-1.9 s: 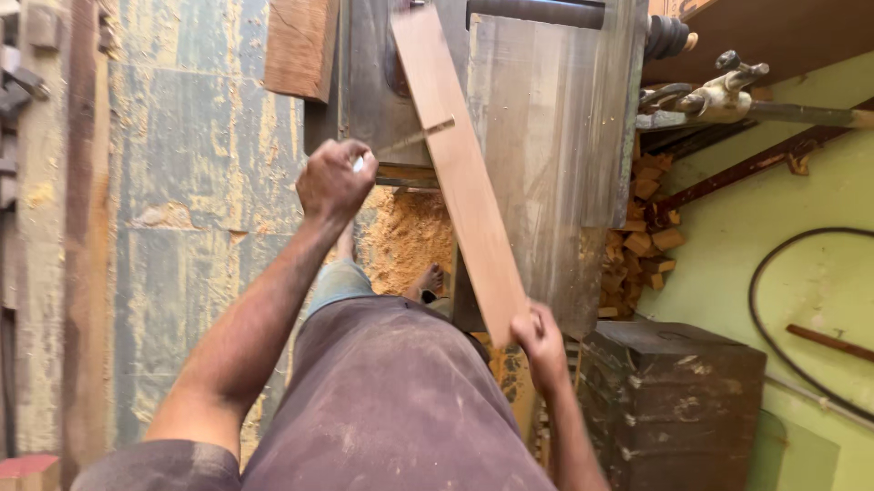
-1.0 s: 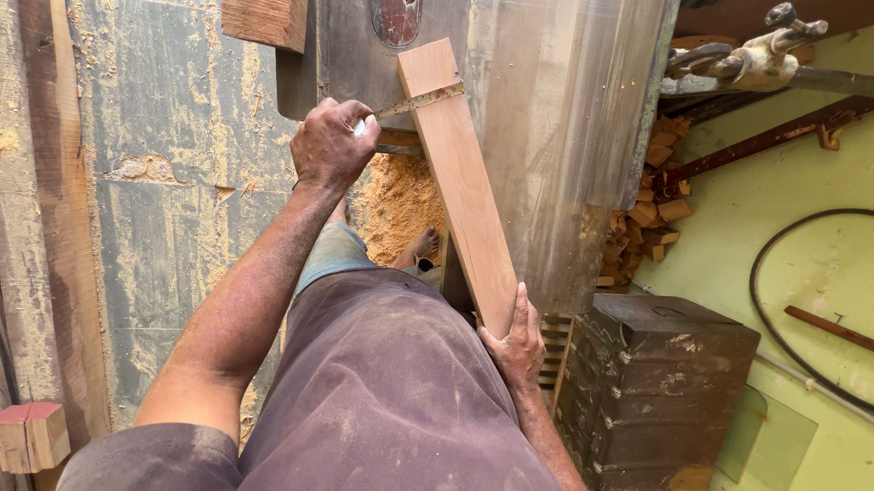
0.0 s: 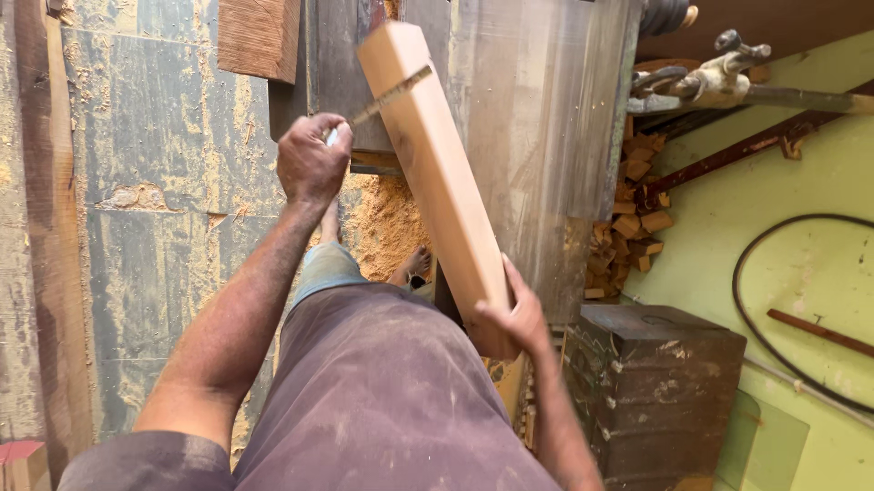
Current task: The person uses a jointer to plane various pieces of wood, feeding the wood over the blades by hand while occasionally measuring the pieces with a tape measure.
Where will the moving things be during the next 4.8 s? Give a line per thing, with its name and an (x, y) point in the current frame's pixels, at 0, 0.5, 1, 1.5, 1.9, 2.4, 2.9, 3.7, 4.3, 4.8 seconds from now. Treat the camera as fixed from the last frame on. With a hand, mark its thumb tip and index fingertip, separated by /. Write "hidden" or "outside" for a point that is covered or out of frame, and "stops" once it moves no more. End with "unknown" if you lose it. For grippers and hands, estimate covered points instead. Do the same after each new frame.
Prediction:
smooth pale wood block: (444, 188) (440, 153) (437, 151) (439, 152) (435, 148) (410, 78) (410, 81) (409, 79) (403, 38) outside
white tape measure: (332, 138) (339, 99) (340, 101) (339, 97) (338, 91) (341, 153) (343, 153) (342, 156) (339, 80) (334, 85)
left hand: (337, 124)/(338, 125) (345, 89)/(342, 90) (345, 93)/(343, 92) (343, 92)/(343, 92) (347, 86)/(345, 86) (351, 151)/(348, 149) (352, 149)/(349, 148) (353, 154)/(349, 152) (365, 98)/(364, 64) (444, 96)/(388, 20)
right hand: (479, 306)/(509, 258) (458, 297)/(504, 250) (460, 299)/(503, 252) (461, 299)/(503, 251) (452, 288)/(497, 244) (396, 188)/(451, 150) (400, 187)/(451, 148) (399, 189)/(450, 149) (419, 164)/(446, 148) (419, 164)/(445, 146)

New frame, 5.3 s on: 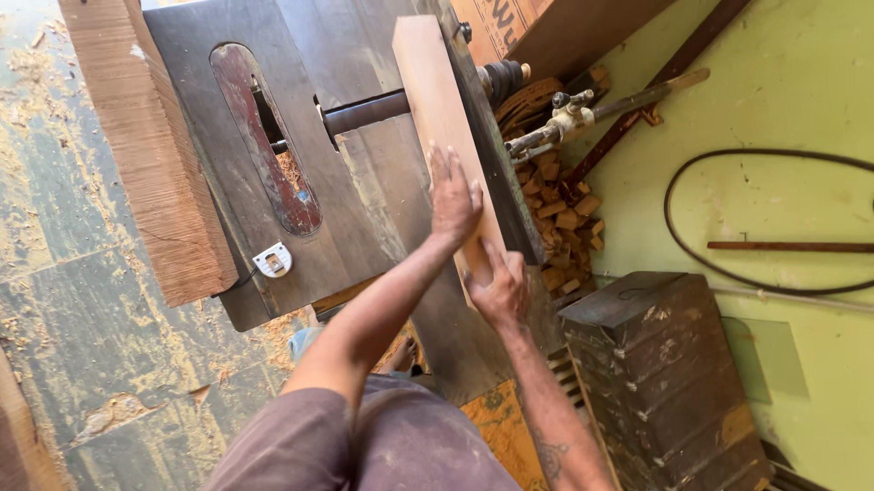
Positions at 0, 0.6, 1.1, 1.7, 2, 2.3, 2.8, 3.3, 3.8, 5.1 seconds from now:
smooth pale wood block: (447, 143) (453, 162) (439, 117) (432, 98) (429, 82) (425, 64) (416, 36) (413, 21) outside (293, 141)
white tape measure: (273, 261) (273, 261) (273, 261) (273, 261) (273, 261) (280, 261) (281, 262) (282, 263) (286, 264) (285, 311)
left hand: (477, 184)/(448, 146) (479, 214)/(465, 186) (466, 164)/(450, 135) (420, 203)/(420, 178) (324, 277)/(325, 261) (309, 296)/(296, 262) (307, 296)/(301, 262) (305, 297)/(300, 264) (301, 293)/(306, 264) (307, 318)/(301, 300)
right hand: (465, 275)/(486, 236) (467, 299)/(488, 268) (452, 245)/(473, 219) (445, 195)/(449, 167) (440, 171)/(444, 142) (438, 149)/(441, 120) (437, 101)/(434, 87) (432, 79)/(427, 67) (427, 52)/(423, 43) (363, 255)/(377, 197)

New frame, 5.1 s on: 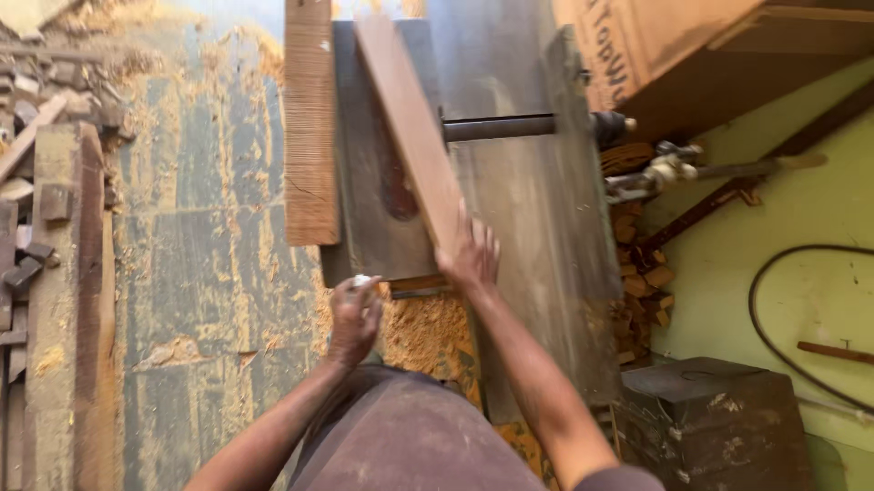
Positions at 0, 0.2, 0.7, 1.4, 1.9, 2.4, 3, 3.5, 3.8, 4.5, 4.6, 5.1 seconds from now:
smooth pale wood block: (414, 139) (450, 256) (623, 484) (695, 483) (745, 482) stops
rough-sawn brown wood plank: (310, 116) (310, 116) (310, 114) (310, 111) (375, 117) (459, 266) (544, 306) (565, 263) (557, 237) (550, 185) (551, 175) (536, 110)
white tape measure: (363, 284) (356, 329) hidden hidden hidden (350, 226) stops
left hand: (377, 298)/(377, 281) (355, 325)/(350, 312) (356, 332)/(361, 342) (292, 206)/(291, 217) (374, 243)/(379, 224) (439, 234)/(428, 230) (543, 302)/(528, 257) (579, 214)/(573, 177) (573, 181)/(565, 146) (564, 128)/(554, 97) (567, 118)/(554, 88) (547, 49)/(546, 16)
right hand: (441, 255)/(469, 205) (485, 365)/(526, 319) outside (541, 298)/(563, 268) (418, 202)/(414, 188) (522, 352)/(503, 327) (540, 413)/(575, 375) (561, 335)/(575, 308) (551, 298)/(563, 269) (542, 245)/(554, 215) (541, 234)/(553, 205) (533, 156)/(542, 122)

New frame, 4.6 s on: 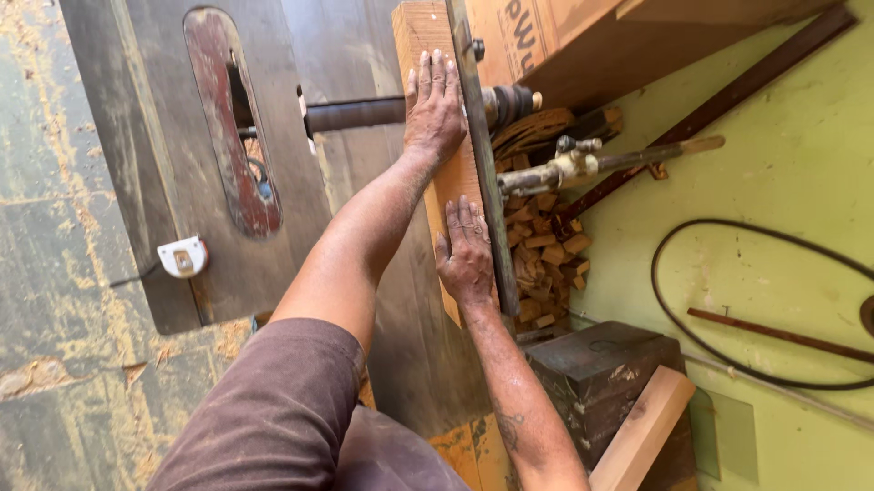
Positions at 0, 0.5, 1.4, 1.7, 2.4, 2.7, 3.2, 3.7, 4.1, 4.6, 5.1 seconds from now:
rough-sawn brown wood plank: (451, 164) (430, 78) outside (384, 146) (468, 365) (468, 260) (463, 240) (456, 215) (451, 182) (448, 156) (437, 129)
left hand: (464, 95)/(448, 56) (438, 4)/outside (176, 217)/(185, 198) (307, 205)/(317, 182) (460, 370)/(467, 328) (488, 221)/(474, 186) (478, 203)/(463, 167) (475, 178)/(458, 142) (469, 148)/(452, 111) (466, 123)/(448, 87) (458, 92)/(440, 54)
right hand: (441, 235)/(451, 201) (428, 141)/(436, 100) outside (422, 256)/(411, 197) (454, 444)/(480, 412) (464, 354)/(479, 322) (461, 344)/(473, 312) (457, 319)/(468, 288) (452, 294)/(463, 260) (448, 271)/(458, 237) (440, 241)/(452, 207)

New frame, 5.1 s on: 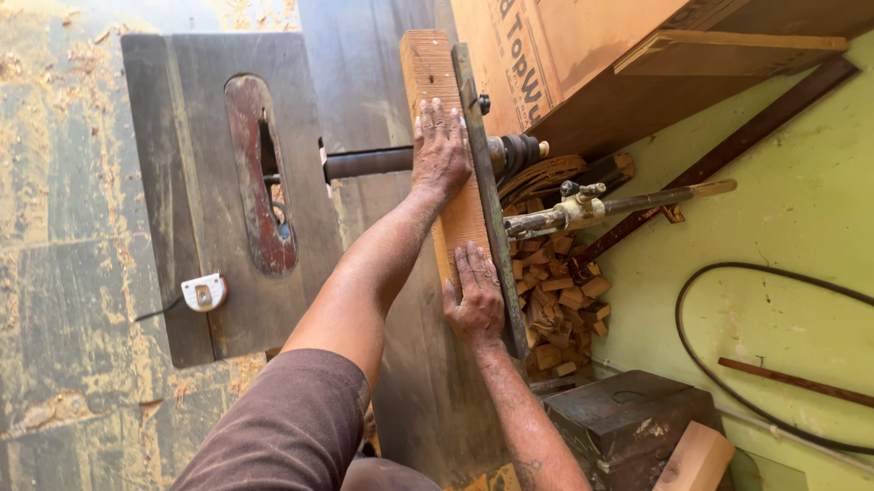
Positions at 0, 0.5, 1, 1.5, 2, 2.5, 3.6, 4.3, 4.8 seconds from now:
rough-sawn brown wood plank: (448, 175) (434, 135) (431, 97) (428, 69) (428, 56) (427, 46) (307, 242) (500, 337) (476, 308)
left hand: (468, 141)/(451, 108) (450, 101)/(441, 67) (443, 61)/(431, 31) (436, 30)/(427, 0) (434, 15)/outside outside (340, 310)/(292, 255) (498, 380)/(498, 346) (490, 280)/(470, 241)
right hand: (450, 281)/(461, 248) (441, 237)/(451, 207) (441, 193)/(441, 183) (437, 158)/(436, 148) (438, 139)/(436, 129) (438, 122)/(436, 113) (345, 365)/(377, 306) (532, 453)/(553, 393) (473, 412)/(500, 384)

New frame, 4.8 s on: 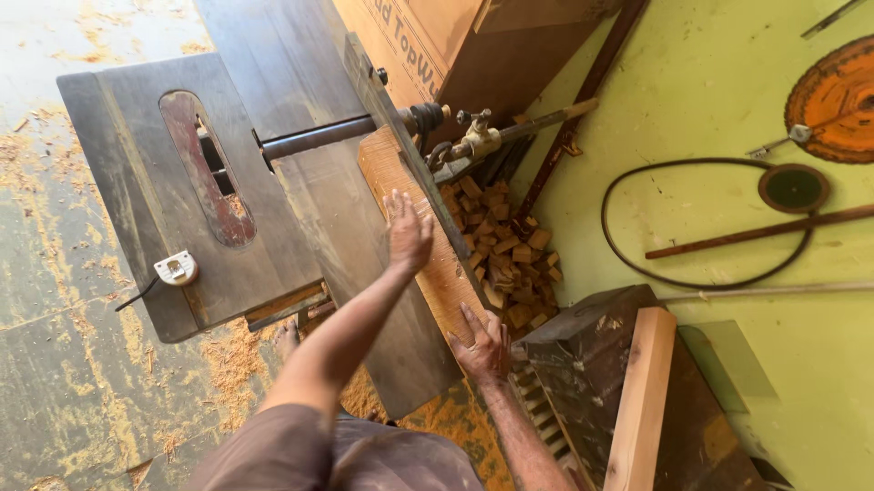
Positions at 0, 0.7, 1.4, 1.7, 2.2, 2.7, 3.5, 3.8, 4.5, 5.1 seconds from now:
rough-sawn brown wood plank: (425, 245) (416, 227) (403, 201) (394, 177) (371, 128) (346, 79) (333, 39) (327, 21) (326, 154) (528, 336)
left hand: (429, 218)/(404, 190) (422, 205)/(398, 173) (409, 174)/(388, 143) (399, 148)/(376, 117) (376, 100)/(353, 69) (312, 74)/(304, 55) (231, 310)/(207, 267) (202, 304)/(177, 273) (261, 129)/(307, 135) (505, 344)/(512, 302)
right hand: (448, 338)/(464, 306) (440, 322)/(459, 289) (414, 271)/(422, 235) (400, 235)/(405, 199) (379, 183)/(381, 149) (355, 127)/(352, 88) (345, 90)/(345, 53) (334, 69)/(339, 27) (376, 214)/(375, 204) outside/(682, 415)

